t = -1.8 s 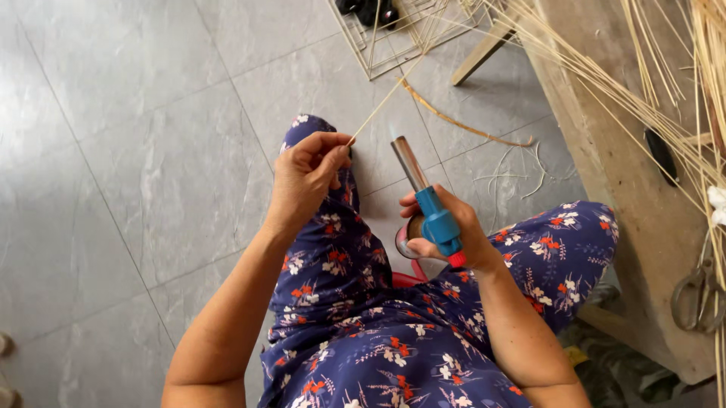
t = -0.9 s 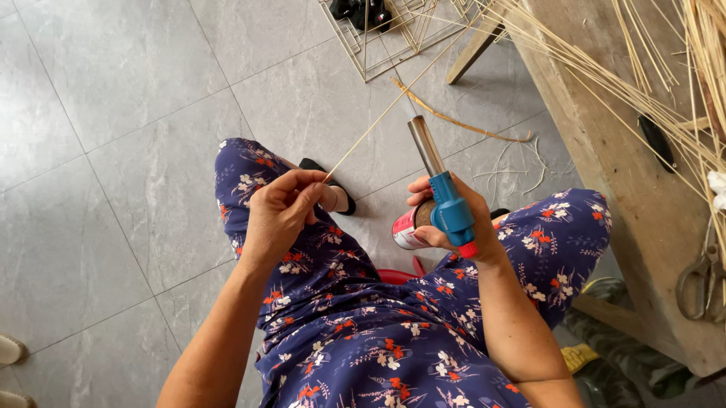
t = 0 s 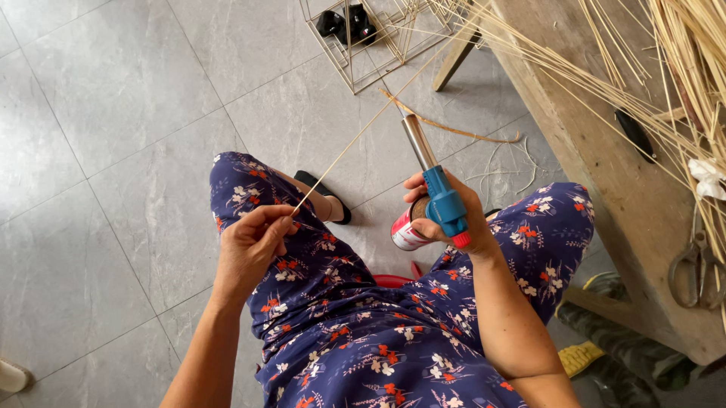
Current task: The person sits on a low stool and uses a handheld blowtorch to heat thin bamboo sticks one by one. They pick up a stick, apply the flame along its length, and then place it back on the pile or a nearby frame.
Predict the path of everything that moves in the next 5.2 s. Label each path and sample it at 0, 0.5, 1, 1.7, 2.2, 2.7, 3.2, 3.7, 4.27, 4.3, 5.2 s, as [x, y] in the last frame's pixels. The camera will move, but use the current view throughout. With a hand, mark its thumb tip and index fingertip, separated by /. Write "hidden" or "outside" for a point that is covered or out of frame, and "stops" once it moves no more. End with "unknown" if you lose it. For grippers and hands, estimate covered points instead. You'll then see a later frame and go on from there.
blue blowtorch with red and white gas canister: [438, 204] [435, 205] [450, 194] [437, 201] [409, 210] [412, 227] [443, 204] [467, 184] [495, 178] [496, 178] [449, 201]
thin bamboo stick: [392, 100] [386, 103] [399, 132] [408, 175] [435, 119] [391, 93] [395, 107] [402, 103] [399, 122] [399, 124] [404, 179]
left hand: [287, 220]/[293, 211] [268, 234]/[275, 226] [276, 262]/[284, 254] [267, 285]/[275, 284] [365, 226]/[373, 216] [318, 183]/[324, 178] [300, 203]/[309, 197] [284, 215]/[293, 209] [264, 239]/[272, 232] [263, 241]/[271, 234] [400, 211]/[396, 165]
right hand: [411, 224]/[413, 187] [410, 223]/[411, 188] [429, 206]/[427, 162] [416, 223]/[407, 175] [388, 235]/[382, 189] [394, 255]/[383, 210] [421, 220]/[418, 182] [444, 192]/[449, 157] [472, 179]/[482, 147] [473, 178]/[483, 147] [426, 219]/[420, 176]

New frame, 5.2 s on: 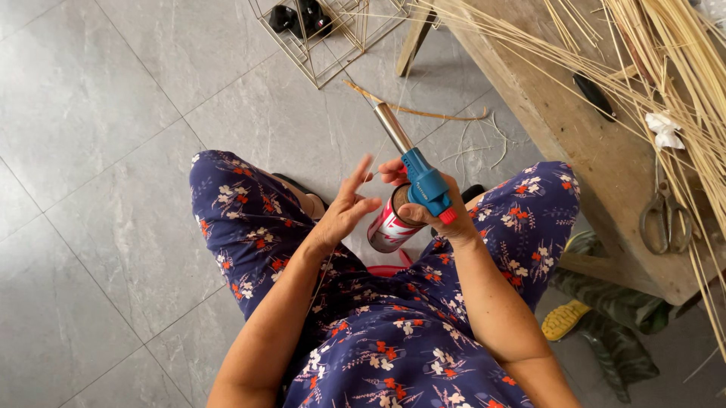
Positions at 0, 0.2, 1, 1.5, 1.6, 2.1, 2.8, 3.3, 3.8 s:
blue blowtorch with red and white gas canister: [421, 189] [410, 191] [397, 185] stops
thin bamboo stick: [377, 173] [448, 154] [461, 150] stops
left hand: [377, 206]/[367, 161] [401, 249]/[398, 190] [401, 238]/[385, 188] stops
right hand: [401, 210]/[390, 169] [387, 218]/[378, 174] [409, 209]/[429, 209] [410, 205]/[430, 215] stops

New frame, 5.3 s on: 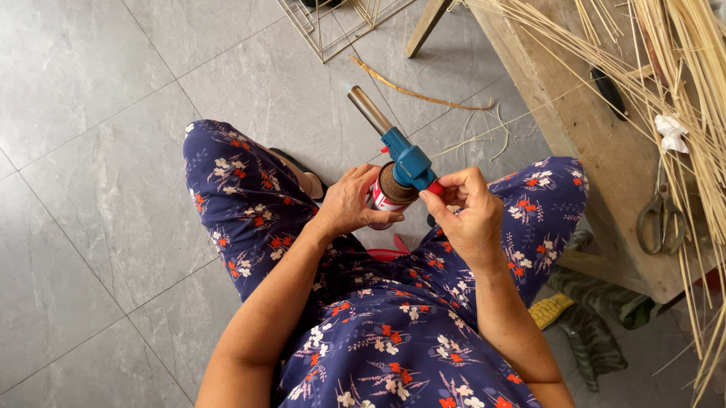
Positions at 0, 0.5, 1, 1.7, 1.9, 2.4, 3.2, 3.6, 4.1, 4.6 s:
blue blowtorch with red and white gas canister: [406, 168] [408, 167] [409, 166] [409, 166] [409, 166] [407, 168] [403, 176] [437, 178] [458, 182] [458, 179]
thin bamboo stick: [474, 138] [475, 139] [474, 138] [475, 139] [475, 139] [475, 139] [468, 159] [391, 157] [307, 122] [292, 144]
left hand: [402, 223]/[389, 173] [403, 223]/[389, 174] [403, 223]/[389, 175] [402, 223]/[389, 175] [402, 224]/[389, 176] [403, 224]/[389, 175] [400, 229]/[387, 172] [370, 199]/[359, 162] [279, 163]/[288, 155] [263, 172]/[272, 167]
right hand: [424, 191]/[443, 184] [426, 189]/[441, 187] [427, 188]/[441, 187] [429, 188]/[441, 188] [430, 188]/[442, 188] [428, 190]/[443, 185] [385, 198]/[387, 164] [416, 194]/[418, 162] [438, 198]/[440, 165] [438, 197]/[435, 162]

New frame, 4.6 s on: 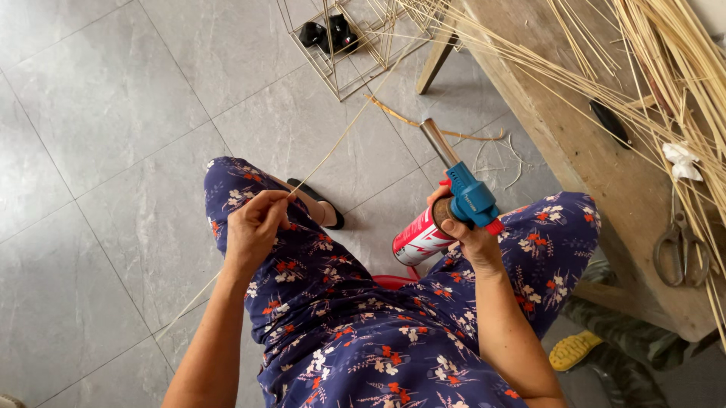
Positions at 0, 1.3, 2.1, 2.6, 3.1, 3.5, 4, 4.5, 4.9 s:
blue blowtorch with red and white gas canister: [462, 205] [487, 186] [493, 183] [481, 190] [468, 204] [490, 184] [485, 186] [476, 191] [486, 187]
thin bamboo stick: [309, 176] [318, 196] [321, 196] [311, 200] [307, 202] [308, 202] [304, 204] [300, 206] [214, 249]
left hand: [281, 201]/[290, 197] [266, 225]/[276, 223] [265, 230]/[275, 227] [263, 230]/[274, 226] [263, 228]/[273, 225] [263, 229]/[273, 225] [263, 228]/[273, 225] [261, 228]/[271, 225] [284, 205]/[290, 202]
right hand: [442, 222]/[440, 189] [467, 199]/[476, 160] [473, 194]/[481, 156] [462, 206]/[466, 169] [452, 222]/[448, 186] [471, 199]/[475, 163] [468, 202]/[471, 165] [456, 204]/[459, 171] [466, 198]/[476, 160]

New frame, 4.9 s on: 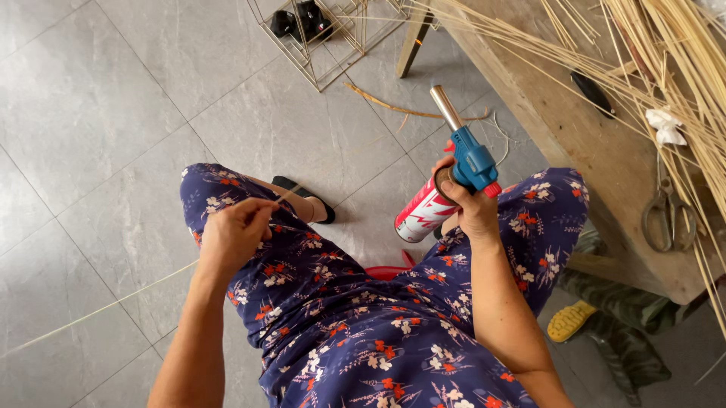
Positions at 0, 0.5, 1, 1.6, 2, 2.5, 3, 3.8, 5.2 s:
blue blowtorch with red and white gas canister: [464, 171] [458, 175] [445, 191] [426, 205] [408, 206] [439, 188] [464, 180] [406, 206] [487, 148]
thin bamboo stick: [195, 263] [269, 158] [112, 59] [246, 137] [308, 132] [274, 154] [242, 171] [286, 159] [300, 30]
left hand: [263, 211]/[269, 207] [262, 175]/[274, 168] [39, 82]/[37, 67] [217, 157]/[217, 150] [246, 160]/[250, 154] [215, 187]/[218, 182] [187, 205]/[191, 201] [236, 184]/[240, 178] outside
right hand: [445, 185]/[452, 145] [439, 190]/[444, 153] [428, 206]/[425, 176] [410, 224]/[410, 189] [391, 227]/[393, 192] [421, 203]/[422, 176] [442, 192]/[449, 159] [389, 227]/[387, 194] [469, 162]/[473, 136]

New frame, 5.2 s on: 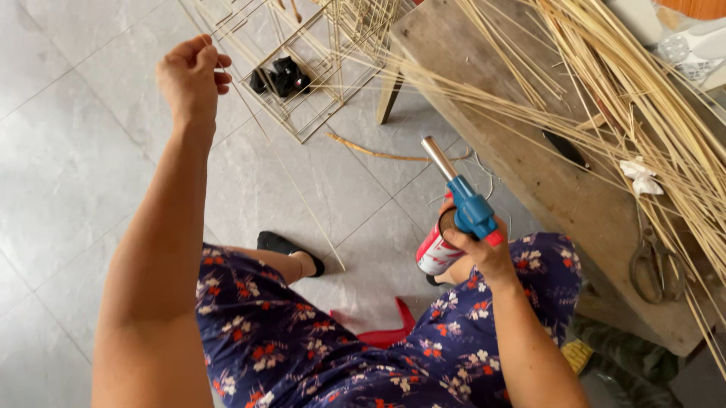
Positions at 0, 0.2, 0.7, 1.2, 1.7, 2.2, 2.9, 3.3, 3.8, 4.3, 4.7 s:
blue blowtorch with red and white gas canister: [465, 216] [473, 216] [471, 211] [463, 209] [466, 215] [490, 216] [511, 223] [494, 229] [437, 251] [374, 285] [403, 266]
thin bamboo stick: [259, 127] [272, 110] [284, 93] stops
thin bamboo stick: hidden hidden hidden hidden hidden [569, 154] [601, 175] [523, 183] [458, 174] [424, 188] [413, 192]
left hand: [209, 48]/[215, 40] [226, 11]/[232, 10] outside [296, 12]/[296, 6] [425, 91]/[423, 83] [479, 122]/[481, 115] [442, 117]/[442, 114] [289, 190]/[297, 186] [242, 243]/[252, 240] [243, 253]/[254, 247] [216, 258]/[227, 253]
right hand: [448, 232]/[451, 203] [452, 233]/[457, 205] [450, 230]/[456, 202] [444, 227]/[449, 197] [444, 231]/[454, 196] [465, 228]/[477, 197] [482, 234]/[499, 201] [466, 240]/[483, 206] [419, 269]/[420, 232] [363, 310]/[354, 269] [388, 287]/[383, 250]

